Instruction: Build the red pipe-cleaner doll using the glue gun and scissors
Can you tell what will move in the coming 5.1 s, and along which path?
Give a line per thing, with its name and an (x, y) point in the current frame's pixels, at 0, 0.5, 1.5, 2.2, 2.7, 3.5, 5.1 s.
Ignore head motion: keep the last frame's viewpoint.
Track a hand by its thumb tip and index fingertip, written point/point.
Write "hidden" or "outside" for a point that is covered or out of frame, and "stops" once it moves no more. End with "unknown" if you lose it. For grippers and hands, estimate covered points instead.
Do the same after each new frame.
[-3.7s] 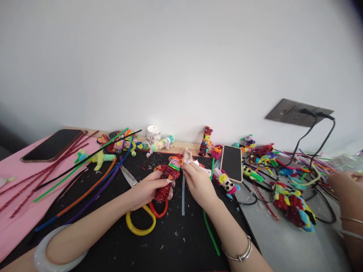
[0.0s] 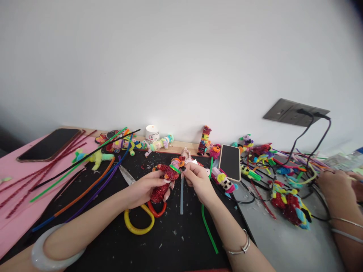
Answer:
red pipe-cleaner doll: (168, 175) (168, 175) (168, 173) (168, 174) (168, 174) (163, 167) (161, 162)
left hand: (170, 181)/(174, 180) (170, 181)/(173, 181) (170, 180)/(173, 179) (171, 181)/(172, 180) (171, 181)/(173, 180) (169, 173)/(168, 171) (162, 169)/(164, 154)
right hand: (183, 167)/(184, 177) (183, 167)/(184, 177) (185, 167)/(185, 176) (181, 168)/(184, 178) (182, 168)/(184, 177) (188, 165)/(188, 176) (194, 163)/(189, 162)

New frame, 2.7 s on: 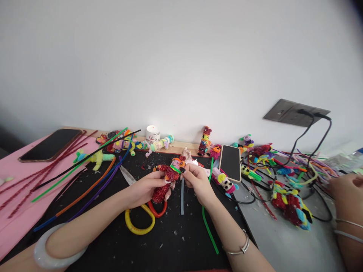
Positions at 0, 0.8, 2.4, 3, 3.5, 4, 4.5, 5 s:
red pipe-cleaner doll: (169, 175) (164, 167) (161, 163) (158, 164) stops
pale pink glue gun: (189, 160) (189, 160) (189, 160) (189, 160) (189, 160) (186, 165) (183, 168) (180, 167)
left hand: (172, 182)/(173, 181) (169, 173)/(169, 171) (162, 169)/(165, 154) (122, 194)/(116, 199) (114, 172)/(111, 178) (159, 160)/(158, 165) (159, 166)/(160, 171) (159, 165)/(158, 171)
right hand: (183, 168)/(184, 178) (189, 166)/(188, 176) (195, 163)/(189, 163) (195, 163)/(192, 164) (199, 165)/(194, 159) (194, 173)/(194, 160) (195, 163)/(191, 162) (199, 162)/(198, 162)

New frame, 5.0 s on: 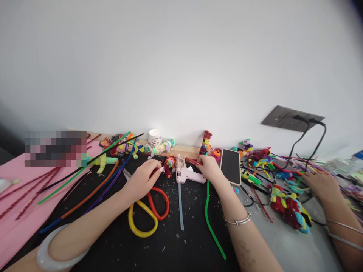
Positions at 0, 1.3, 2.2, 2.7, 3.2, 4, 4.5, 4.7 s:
red lighter: (193, 162) (187, 176) (191, 181) stops
short black pipe-cleaner piece: (164, 162) (167, 175) (171, 179) stops
left hand: (161, 168)/(161, 174) (162, 182)/(167, 184) (166, 185)/(167, 192) stops
right hand: (200, 165)/(199, 166) (180, 182)/(181, 178) (198, 167)/(188, 189) (198, 168)/(189, 190) (192, 170)/(191, 188) stops

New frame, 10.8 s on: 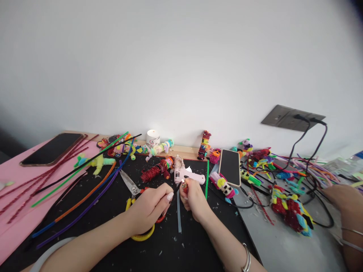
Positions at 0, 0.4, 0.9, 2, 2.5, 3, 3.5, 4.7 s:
scissors with yellow and red handles: (136, 193) (136, 193) (136, 193) (136, 193) (136, 198) (176, 199) (169, 199) (162, 200)
red lighter: (185, 187) (188, 185) (205, 171) (196, 167) stops
short black pipe-cleaner piece: (178, 187) (174, 186) (169, 178) (156, 161) (141, 150) (133, 150) (147, 173) (147, 176)
left hand: (171, 194)/(167, 206) (168, 193)/(166, 202) (164, 185)/(164, 195) (150, 169)/(153, 172) (137, 159)/(139, 163) (128, 159)/(130, 164) (140, 180)/(140, 188) (140, 182)/(140, 192)
right hand: (184, 178)/(186, 196) (190, 171)/(187, 194) (199, 172)/(202, 170) (173, 185)/(169, 188) (152, 220)/(150, 202) (168, 200)/(174, 215) (165, 200)/(168, 213) (159, 199)/(163, 220)

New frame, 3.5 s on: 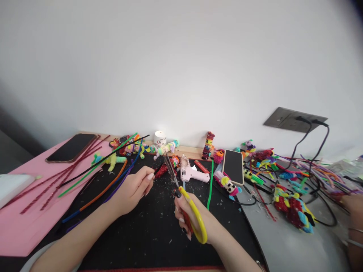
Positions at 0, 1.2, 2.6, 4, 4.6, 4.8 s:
scissors with yellow and red handles: (180, 190) (174, 191) (167, 199) stops
short black pipe-cleaner piece: (158, 169) (158, 172) (156, 172) (157, 177) stops
right hand: (175, 192)/(177, 206) (169, 192)/(172, 212) (163, 205)/(165, 229) (155, 205)/(161, 219) (157, 205)/(163, 221) (158, 205)/(163, 224)

